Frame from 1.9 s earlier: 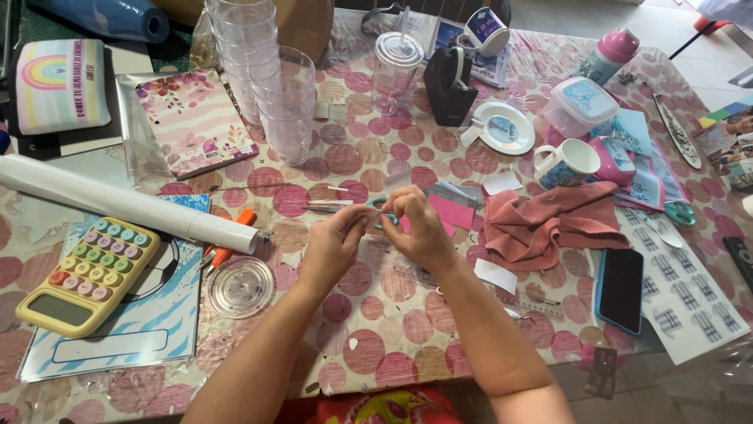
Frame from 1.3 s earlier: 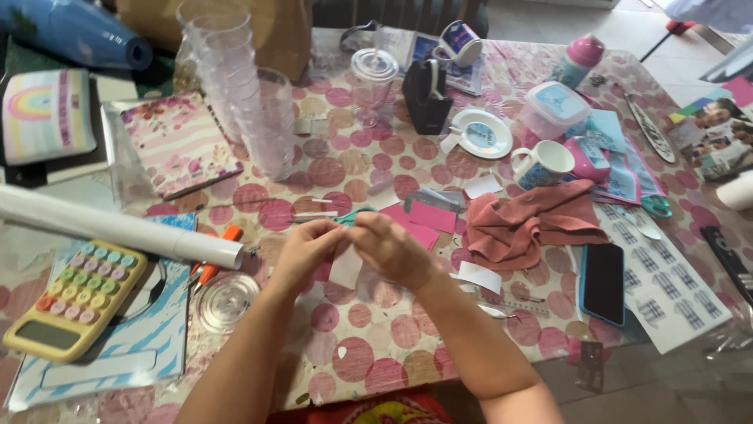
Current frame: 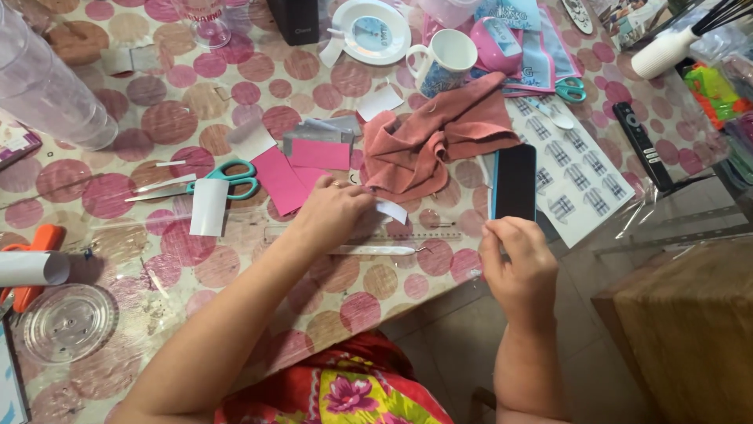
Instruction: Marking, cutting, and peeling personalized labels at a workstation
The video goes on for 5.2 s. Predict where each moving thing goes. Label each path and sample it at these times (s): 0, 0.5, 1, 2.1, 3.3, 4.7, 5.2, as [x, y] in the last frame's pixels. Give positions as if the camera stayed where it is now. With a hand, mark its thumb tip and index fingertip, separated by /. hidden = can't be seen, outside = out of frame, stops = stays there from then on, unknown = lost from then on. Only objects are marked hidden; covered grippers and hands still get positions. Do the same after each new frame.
white name label printed GIOVANNA: [384, 208] [301, 257] [239, 323] [225, 331] [249, 323] stops
clear transfer tape piece: hidden hidden hidden [339, 291] [308, 305] [261, 305] [297, 376]
left hand: [370, 214]/[371, 207] [277, 259]/[282, 252] [220, 323]/[225, 316] [205, 386]/[209, 368] [213, 394]/[222, 362] [210, 396]/[210, 372] [221, 395]/[229, 362]
right hand: [489, 227]/[488, 224] [445, 242]/[447, 242] [330, 291]/[329, 294] [316, 275]/[314, 275] [293, 306]/[287, 296] [269, 310]/[273, 300] [300, 363]/[305, 347]

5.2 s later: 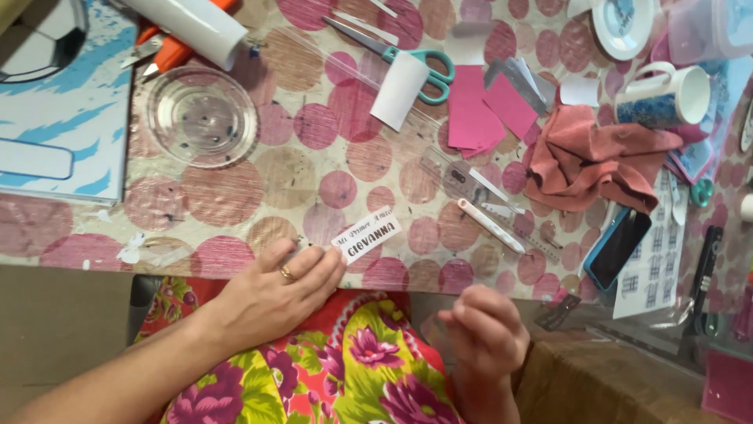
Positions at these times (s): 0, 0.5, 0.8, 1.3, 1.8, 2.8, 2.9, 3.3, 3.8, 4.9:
clear transfer tape piece: [435, 329] [450, 354] [449, 349] [441, 350] [438, 345] [430, 325] [429, 331] [391, 317] [366, 304] [359, 294]
left hand: [314, 288]/[343, 264] [326, 286]/[354, 265] [324, 290]/[363, 280] [335, 322]/[353, 288] [340, 328]/[354, 282] [345, 320]/[347, 262] [349, 307]/[355, 263] [363, 339]/[355, 262] [340, 299]/[342, 282] [343, 294]/[335, 292]
right hand: [439, 317]/[460, 310] [455, 338]/[476, 342] [452, 335]/[475, 336] [443, 336]/[463, 336] [435, 335]/[462, 327] [407, 350]/[446, 374] [417, 349]/[446, 378] [398, 319]/[408, 330] [378, 347]/[373, 339] [546, 319]/[478, 255]

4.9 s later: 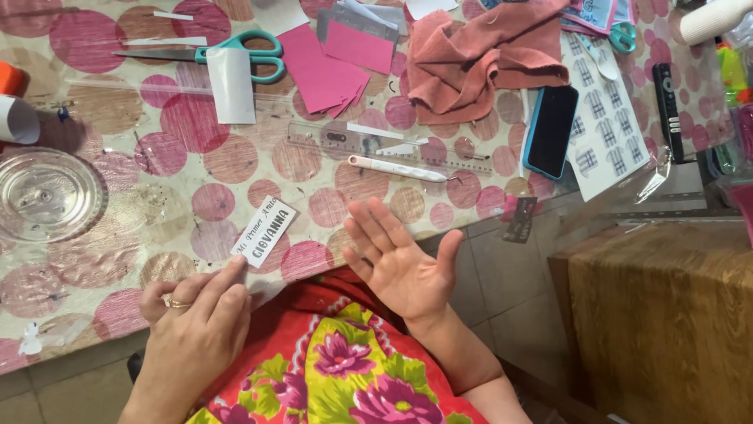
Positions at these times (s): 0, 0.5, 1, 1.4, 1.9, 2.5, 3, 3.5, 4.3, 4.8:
white weeding hook tool: [398, 168] [398, 168] [385, 174] [433, 177] [361, 193] [364, 215] hidden hidden [383, 50] [373, 46]
clear transfer tape piece: [268, 290] [268, 305] [267, 290] [268, 267] [258, 279] [260, 269] [262, 272] [262, 269] [272, 281] [274, 283]
left hand: [249, 296]/[240, 297] [237, 308]/[241, 298] [231, 299]/[237, 303] [236, 294]/[235, 293] [230, 289]/[226, 293] [232, 286]/[230, 286] [241, 282]/[231, 280] [236, 281]/[235, 285] [239, 285]/[241, 285] [241, 286]/[241, 285]
right hand: [460, 233]/[372, 203] [400, 196]/[413, 168] [401, 184]/[394, 161] [397, 178]/[415, 170] [322, 204]/[342, 191] [329, 209]/[347, 207] [408, 307]/[410, 320] unknown

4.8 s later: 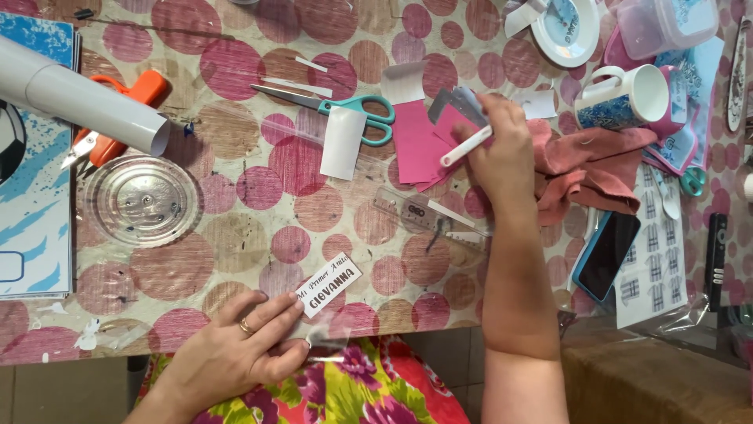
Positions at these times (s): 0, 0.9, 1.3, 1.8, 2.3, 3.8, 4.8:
white weeding hook tool: [474, 140] [522, 120] stops
clear transfer tape piece: [327, 350] [329, 332] [329, 334] stops
right hand: [462, 124]/[480, 94] [467, 102]/[474, 105] stops

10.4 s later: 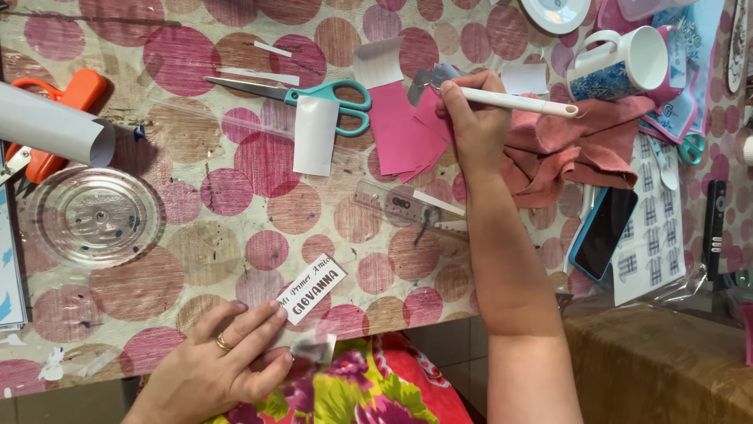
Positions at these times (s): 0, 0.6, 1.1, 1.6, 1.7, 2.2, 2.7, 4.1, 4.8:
white weeding hook tool: [509, 101] [516, 101] [544, 121] [400, 263] [395, 264] [387, 267] [383, 266] [371, 233] [389, 261]
left hand: [276, 354]/[286, 358] [277, 356]/[285, 358] [275, 351]/[279, 359] [270, 353]/[272, 366] [268, 353]/[271, 367] stops
right hand: [446, 82]/[455, 89] [456, 79]/[464, 85] [480, 95]/[490, 103] [331, 281]/[337, 274] [326, 283]/[333, 275] [319, 281]/[325, 274] [314, 280]/[321, 276] [309, 262]/[326, 269] [328, 288]/[327, 277]

